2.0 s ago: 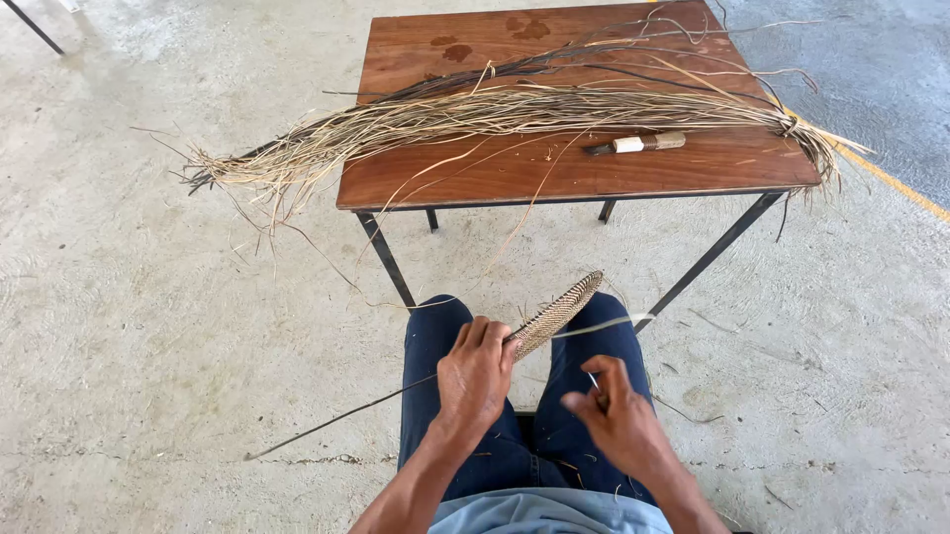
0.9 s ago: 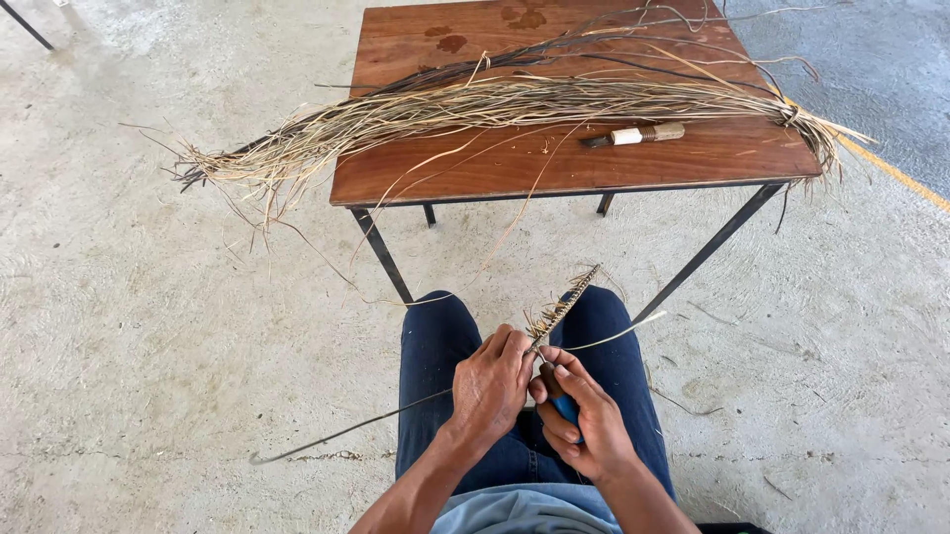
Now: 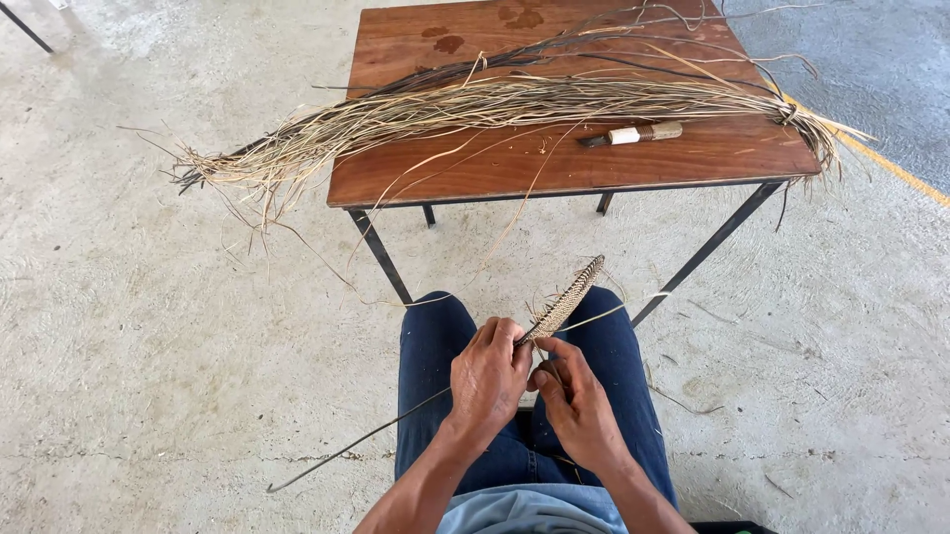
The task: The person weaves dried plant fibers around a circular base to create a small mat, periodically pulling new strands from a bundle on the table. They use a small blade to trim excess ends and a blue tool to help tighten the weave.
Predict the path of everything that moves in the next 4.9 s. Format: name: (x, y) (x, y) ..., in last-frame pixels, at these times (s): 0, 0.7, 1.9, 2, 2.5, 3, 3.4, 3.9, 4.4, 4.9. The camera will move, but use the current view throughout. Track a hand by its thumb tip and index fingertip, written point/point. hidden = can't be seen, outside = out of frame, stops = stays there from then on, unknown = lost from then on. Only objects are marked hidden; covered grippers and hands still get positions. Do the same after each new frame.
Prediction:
blue-handled awl: (552, 374) (552, 374) (552, 378) (552, 378) (555, 378) (557, 375) (574, 348) (565, 370) stops
pale weaving strand: (600, 316) (591, 321) (601, 340) (601, 333) (593, 321) (612, 328) (618, 305) (597, 315) (603, 323) (604, 315)
left hand: (528, 341)/(516, 338) (528, 342)/(516, 340) (533, 350)/(522, 350) (534, 352)/(523, 350) (529, 347)/(516, 346) (540, 352)/(526, 347) (563, 448)/(567, 434) (538, 360)/(538, 329) stops
right hand: (541, 374)/(539, 342) (541, 375)/(537, 344) (540, 380)/(540, 353) (540, 379)/(538, 353) (546, 384)/(539, 344) (546, 377)/(544, 350) (563, 346)/(562, 323) (559, 373)/(552, 341) (548, 382)/(549, 352) (552, 378)/(545, 345)

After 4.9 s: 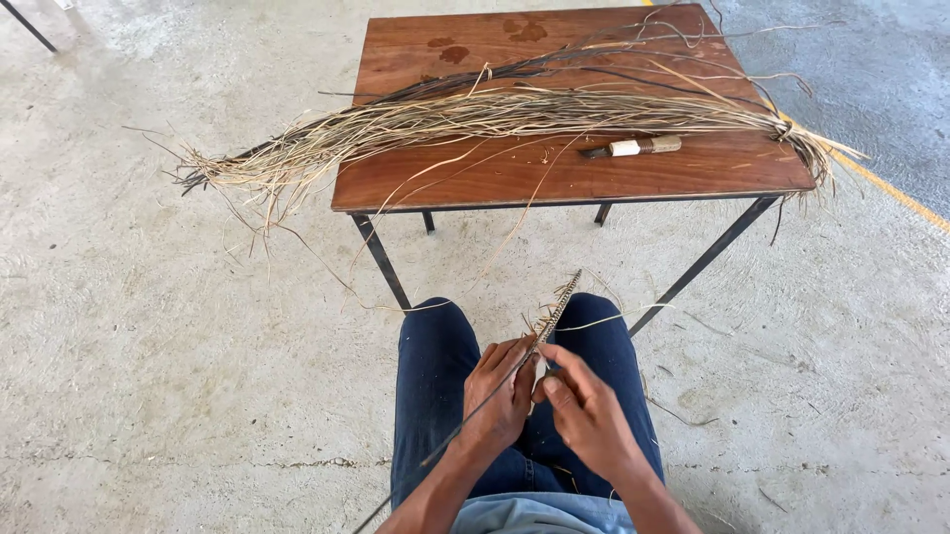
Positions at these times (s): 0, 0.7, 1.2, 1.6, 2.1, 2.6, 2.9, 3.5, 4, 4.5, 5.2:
round woven fiber mat: (549, 325) (551, 324) (552, 323) (553, 319) (549, 320) (542, 328) (542, 328) (541, 331) (495, 366) (476, 367) (480, 376)
blue-handled awl: (557, 378) (564, 397) (558, 387) (555, 382) (555, 382) (554, 375) (554, 383) (560, 406) (561, 336) (534, 371) (530, 392)
pale weaving strand: (601, 322) (603, 323) (605, 319) (602, 318) (593, 308) (587, 304) (594, 310) (598, 326) (550, 312) (559, 336) (510, 384)
left hand: (530, 365)/(533, 337) (537, 365)/(538, 333) (534, 361)/(536, 330) (536, 359)/(537, 329) (537, 358)/(539, 325) (534, 354)/(535, 321) (535, 356)/(535, 322) (528, 356)/(531, 325) (474, 342)/(482, 325) (448, 381)/(428, 365) (476, 399)/(448, 399)
right hand: (550, 383)/(542, 350) (555, 375)/(543, 354) (544, 388)/(543, 354) (543, 381)/(547, 351) (546, 382)/(544, 348) (546, 377)/(539, 343) (542, 384)/(543, 350) (548, 372)/(534, 357) (529, 336)/(533, 319) (508, 368)/(508, 357) (496, 384)/(504, 370)

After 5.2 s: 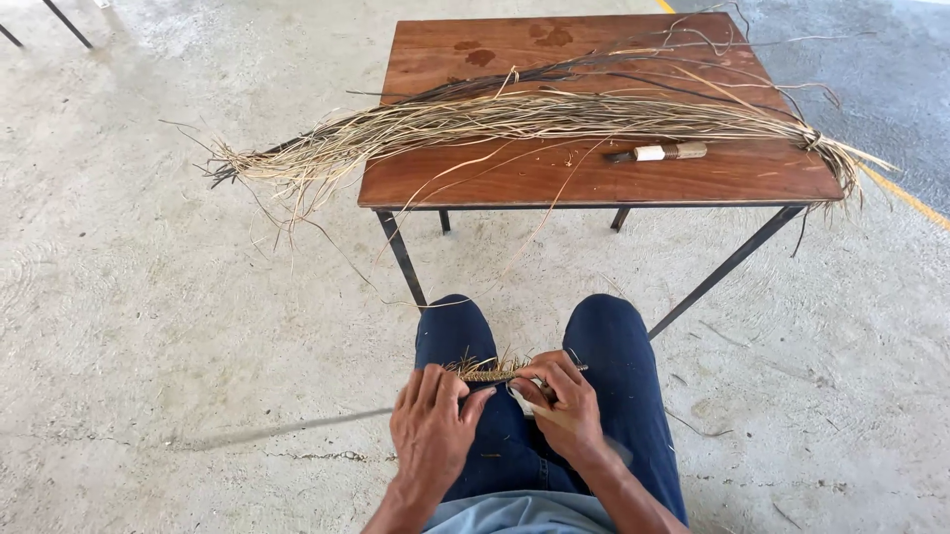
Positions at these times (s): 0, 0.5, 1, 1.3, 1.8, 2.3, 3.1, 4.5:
blue-handled awl: (546, 395) (551, 385) (605, 355) (580, 341) (561, 350) (563, 347) (560, 361) (553, 349)
pale weaving strand: (527, 386) (574, 407) (552, 341) (541, 340) (545, 345) (548, 343) (548, 343) (541, 346)
left hand: (493, 399)/(466, 398) (489, 369)/(493, 358) (493, 353)/(496, 349) (499, 354)/(497, 350) (497, 360)/(500, 349) stops
right hand: (513, 385)/(521, 371) (514, 380)/(522, 360) (577, 323)/(582, 321) (557, 322)/(552, 309) (528, 338)/(525, 337) (528, 336)/(525, 338) (525, 336)/(520, 338) (516, 348)/(511, 353)

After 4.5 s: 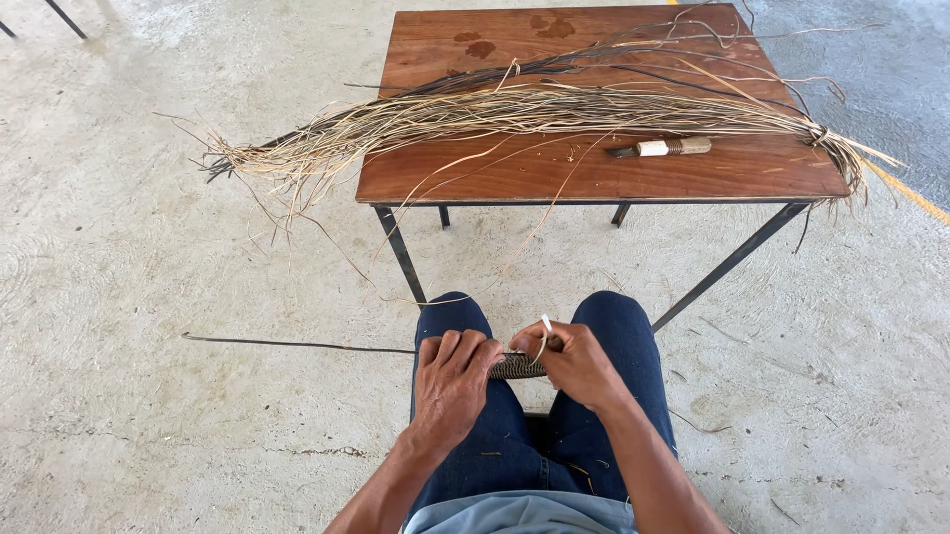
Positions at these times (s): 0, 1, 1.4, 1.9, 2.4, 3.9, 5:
blue-handled awl: (555, 344) (572, 385) (581, 407) (551, 343) (548, 345) (545, 342) hidden
pale weaving strand: (543, 341) (508, 381) (512, 371) (537, 336) (536, 339) (537, 343) (507, 315)
left hand: (503, 360)/(499, 351) (505, 346)/(499, 338) (503, 341)/(497, 335) (486, 352)/(494, 339) (493, 353)/(490, 335) (502, 363)/(497, 351) (492, 337)/(489, 329)
right hand: (518, 343)/(513, 349) (504, 434)/(503, 421) (537, 386)/(538, 375) (517, 328)/(512, 324) (515, 334)/(512, 330) (509, 343)/(506, 325) (506, 347)/(508, 332)

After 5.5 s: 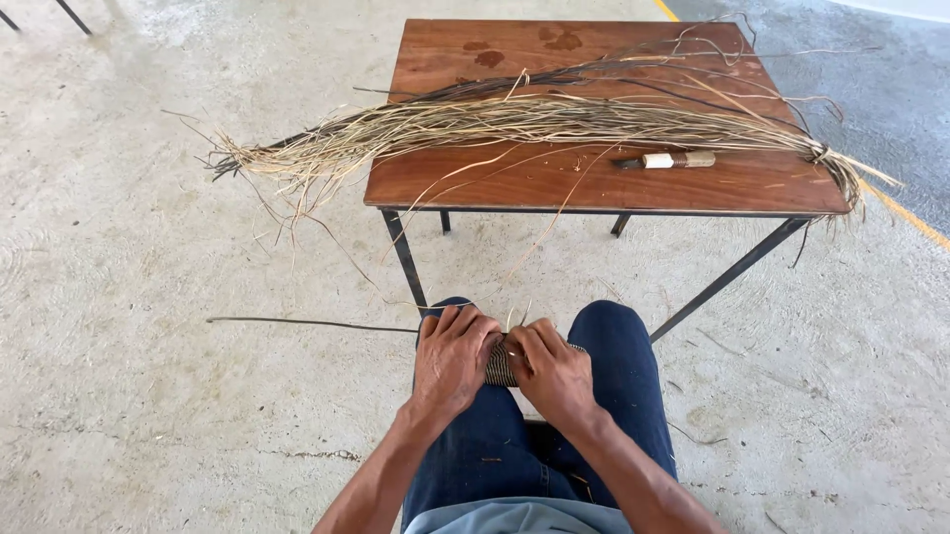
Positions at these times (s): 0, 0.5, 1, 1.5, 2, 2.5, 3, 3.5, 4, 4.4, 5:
round woven fiber mat: (503, 362) (513, 354) (513, 359) (525, 360) (518, 358) (509, 362) stops
blue-handled awl: hidden hidden hidden hidden (595, 344) (571, 349) (562, 348) (565, 350) (567, 355) (566, 381) (574, 382)
pale weaving strand: (517, 319) (511, 333) (515, 342) (513, 373) (534, 358) (536, 334) (529, 343) (537, 343) (548, 348) (538, 363) (530, 341)
left hand: (496, 337)/(496, 329) (496, 335)/(494, 330) (502, 344)/(500, 336) (507, 349)/(502, 346) (483, 347)/(492, 335) (486, 348)/(488, 340) (491, 359)/(493, 354) (496, 363)/(494, 358) (510, 349)/(506, 342) (517, 373)/(487, 370) (504, 350)/(503, 340)
right hand: (514, 350)/(516, 335) (511, 390)/(516, 379) (515, 378)/(512, 366) (501, 418)/(503, 406) (569, 325)/(565, 313) (538, 334)/(532, 327) (531, 335)/(522, 328) (530, 335)/(526, 334) (533, 342)/(523, 348) (533, 374)/(527, 360) (523, 370)/(529, 355)

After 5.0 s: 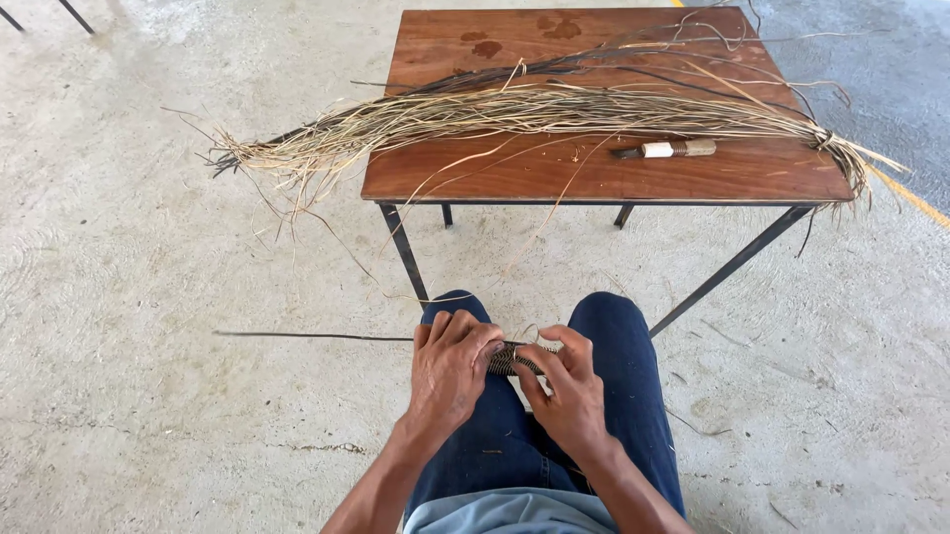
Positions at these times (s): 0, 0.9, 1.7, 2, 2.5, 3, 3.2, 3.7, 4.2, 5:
blue-handled awl: (569, 378) (583, 379) (566, 356) (579, 336) (565, 330) (565, 335) (563, 335) (554, 341) (563, 337) (581, 331)
right hand: (519, 367)/(524, 352) (570, 330)/(576, 325) (536, 333)/(536, 326) (544, 320)/(539, 308) (530, 315)/(526, 303) (532, 319)/(529, 316) (532, 320)/(528, 317) (521, 333)/(513, 339) (521, 351)/(515, 341) (551, 306)/(540, 293)

